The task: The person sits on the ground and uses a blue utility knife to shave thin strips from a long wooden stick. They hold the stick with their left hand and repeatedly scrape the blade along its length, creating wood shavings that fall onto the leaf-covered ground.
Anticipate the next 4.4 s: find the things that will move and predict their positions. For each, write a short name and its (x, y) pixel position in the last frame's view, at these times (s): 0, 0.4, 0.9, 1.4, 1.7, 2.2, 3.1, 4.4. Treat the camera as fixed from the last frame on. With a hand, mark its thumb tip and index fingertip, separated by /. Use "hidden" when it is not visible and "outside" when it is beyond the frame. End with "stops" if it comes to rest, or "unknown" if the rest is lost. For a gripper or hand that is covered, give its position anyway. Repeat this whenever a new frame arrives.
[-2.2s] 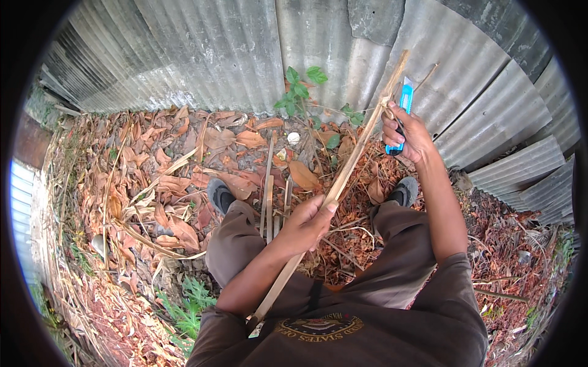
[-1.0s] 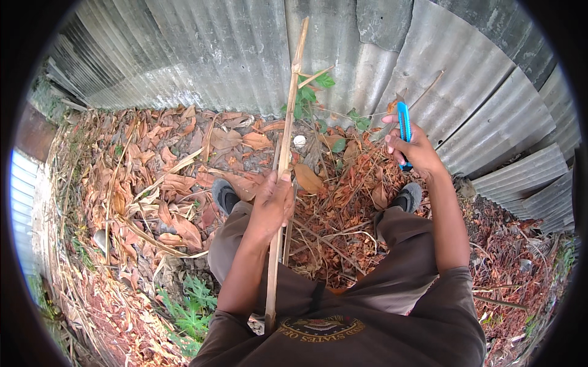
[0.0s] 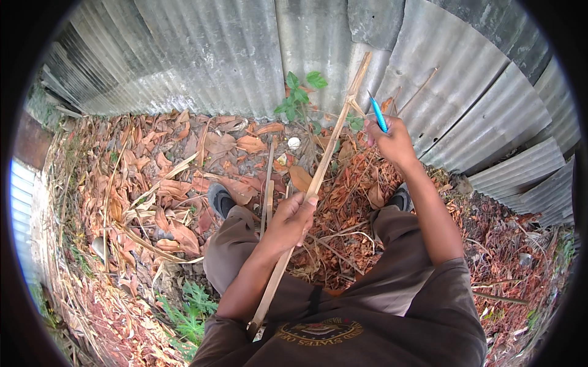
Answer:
long wooden stick: (312, 193) (325, 197) (316, 192) (330, 197) (315, 201) (325, 195) (323, 202) (327, 185)
blue utility knife: (379, 117) (397, 114) (371, 123) (378, 119) (378, 141) (378, 131) (379, 137) (394, 122)
left hand: (313, 198)/(314, 212) (323, 201)/(322, 217) (312, 200)/(314, 216) (326, 199)/(328, 215) (315, 198)/(318, 214) (320, 200)/(322, 218) (323, 216)/(326, 225) (322, 210)/(325, 219)
right hand: (366, 125)/(366, 130) (394, 116)/(395, 108) (362, 125)/(379, 127) (366, 124)/(385, 117) (377, 127)/(381, 150) (371, 120)/(373, 139) (367, 134)/(376, 149) (372, 120)/(371, 116)

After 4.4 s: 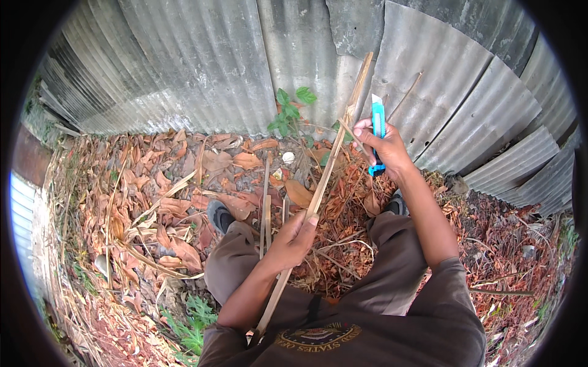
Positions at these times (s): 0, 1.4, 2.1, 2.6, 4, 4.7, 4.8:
long wooden stick: (318, 195) (317, 195) (303, 218) (279, 168) (305, 187) (298, 200) (305, 201)
blue utility knife: (379, 130) (356, 124) (352, 153) (390, 139) (330, 184) (327, 165) (343, 147)
left hand: (314, 219)/(318, 227) (322, 225)/(317, 231) (307, 228)/(309, 228) (279, 197)/(280, 207) (305, 196)/(312, 206) (303, 207)/(307, 214) (308, 215)/(313, 223)
right hand: (357, 130)/(356, 127) (356, 129)/(365, 127) (352, 158)/(359, 151) (385, 141)/(388, 145) (318, 196)/(339, 181) (314, 171)/(342, 162) (324, 156)/(347, 151)

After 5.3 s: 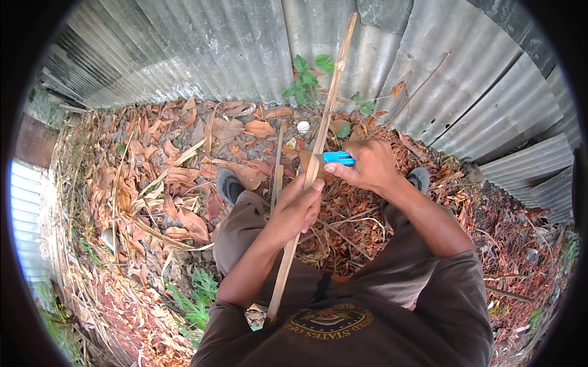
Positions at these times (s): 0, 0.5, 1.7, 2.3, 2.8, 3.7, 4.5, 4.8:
long wooden stick: (313, 167) (325, 161) (322, 165) (323, 168) (320, 163) (321, 166) (321, 167) (331, 170)
blue utility knife: (341, 159) (379, 121) (352, 149) (353, 135) (348, 152) (376, 119) (347, 147) (372, 113)
left hand: (321, 182)/(325, 181) (328, 188)/(330, 194) (331, 179)/(334, 182) (327, 178)/(332, 185) (325, 183)/(330, 186) (321, 191)/(325, 196) (330, 186)/(328, 186) (337, 192)/(337, 195)
right hand: (326, 170)/(354, 161) (361, 126)/(384, 124) (335, 159)/(362, 151) (339, 145)/(365, 134) (331, 165)/(358, 157) (356, 128)/(381, 127) (333, 161)/(361, 144) (355, 120)/(379, 119)

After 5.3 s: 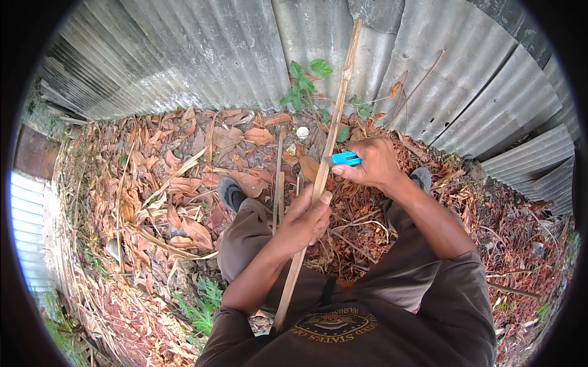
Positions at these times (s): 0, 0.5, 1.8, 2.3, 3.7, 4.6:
long wooden stick: (322, 174) (316, 180) (319, 175) (336, 180) (323, 172) (315, 173)
blue utility knife: (347, 159) (344, 157) (344, 158) (376, 111) (349, 157) (346, 145)
left hand: (327, 196)/(330, 202) (322, 193)/(327, 198) (321, 193)/(323, 205) (339, 190)/(340, 202) (329, 198)/(330, 199) (323, 197)/(322, 201)
right hand: (332, 173)/(355, 159) (329, 172)/(355, 161) (332, 174)/(361, 157) (361, 114)/(384, 116) (334, 171)/(361, 159) (332, 161)/(360, 145)

